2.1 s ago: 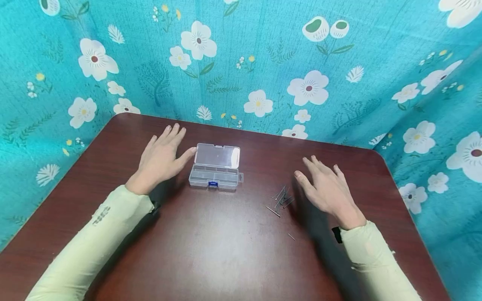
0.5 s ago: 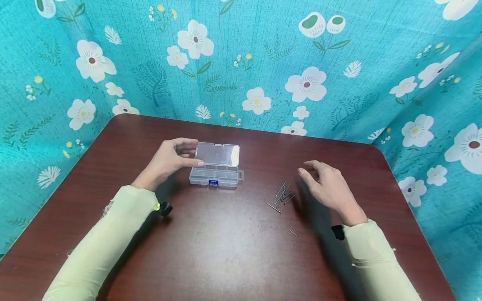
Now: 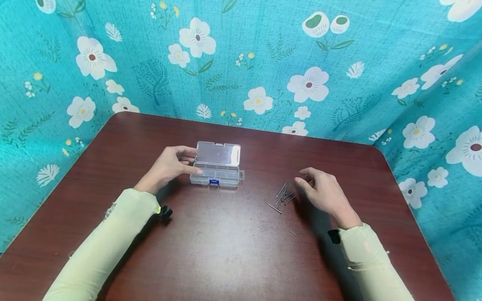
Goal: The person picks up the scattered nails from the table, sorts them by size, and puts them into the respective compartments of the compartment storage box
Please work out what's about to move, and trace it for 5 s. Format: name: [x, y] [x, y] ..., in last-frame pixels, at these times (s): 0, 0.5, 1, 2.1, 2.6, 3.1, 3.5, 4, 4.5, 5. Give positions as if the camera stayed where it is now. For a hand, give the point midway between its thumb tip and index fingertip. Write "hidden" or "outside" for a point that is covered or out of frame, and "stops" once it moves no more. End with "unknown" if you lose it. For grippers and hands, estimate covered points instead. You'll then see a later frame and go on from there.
short steel nail: hidden hidden [286, 196] [287, 196] [282, 182] [269, 179] [252, 177] [235, 175] [226, 179] [226, 184]
left hand: [203, 162] [202, 168] [202, 173] stops
right hand: [302, 177] [301, 182] [296, 192] [300, 195] [293, 184] [281, 179] [264, 177] [245, 176] [233, 174] [232, 174]

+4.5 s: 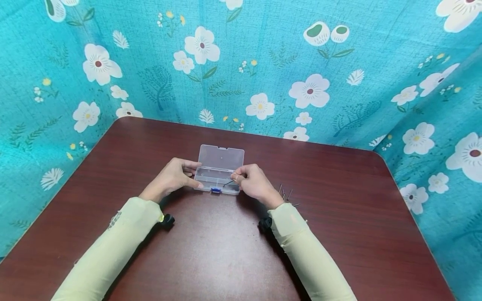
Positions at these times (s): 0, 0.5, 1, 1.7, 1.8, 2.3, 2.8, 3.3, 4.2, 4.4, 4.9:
short steel nail: [292, 206] [292, 206] [292, 206] [292, 206] [292, 206] [292, 206] [290, 207] [291, 207] [288, 194] [282, 191] [262, 185]
right hand: [236, 178] [235, 178] [251, 178] [276, 188] [279, 190] [292, 198] [300, 205] [302, 208] [300, 197] [294, 193] [274, 187]

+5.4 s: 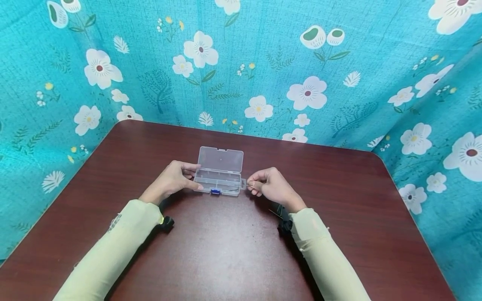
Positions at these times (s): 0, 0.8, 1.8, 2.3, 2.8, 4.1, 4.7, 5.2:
short steel nail: [242, 184] [227, 185] stops
short steel nail: [276, 213] [276, 213] [276, 213] [276, 213] [276, 213] [274, 210] [264, 194] [251, 187]
right hand: [252, 184] [234, 182] [246, 185] [261, 195] [275, 209] [288, 216] [275, 194] [261, 187]

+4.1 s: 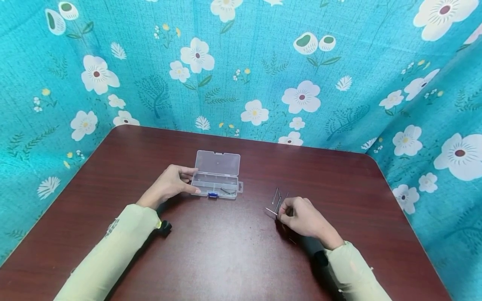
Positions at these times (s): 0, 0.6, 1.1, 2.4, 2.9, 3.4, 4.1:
short steel nail: [271, 212] [261, 196] [248, 189] [227, 189] [227, 192] [227, 192] hidden
right hand: [285, 217] [272, 196] [258, 189] [237, 185] [252, 190] [273, 193] [293, 197]

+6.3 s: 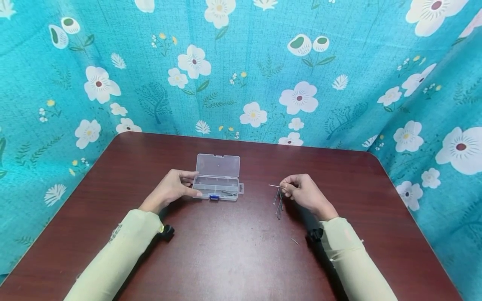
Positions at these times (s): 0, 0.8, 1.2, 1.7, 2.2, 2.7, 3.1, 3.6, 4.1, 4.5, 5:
short steel nail: [275, 186] [247, 185] [234, 187] [227, 189] [227, 193] [227, 193] [227, 193] hidden hidden hidden hidden
right hand: [286, 187] [256, 185] [245, 184] [234, 186] [232, 187] [238, 185] [248, 189] [266, 193] [282, 196] [285, 199] [288, 199]

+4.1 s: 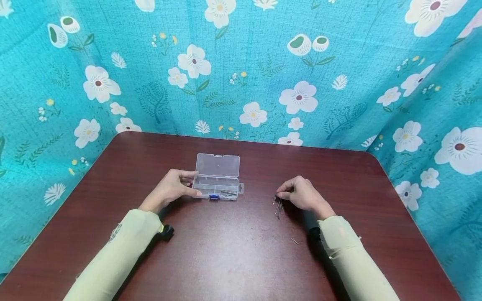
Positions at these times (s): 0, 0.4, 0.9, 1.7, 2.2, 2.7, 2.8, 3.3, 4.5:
long steel nail: [278, 207] [279, 205] [280, 206] [271, 191] [255, 186] [237, 183] [232, 181] [222, 178] [218, 183]
right hand: [282, 196] [285, 199] [287, 199] [284, 192] [268, 186] [249, 183] [245, 182] [233, 177] [240, 175]

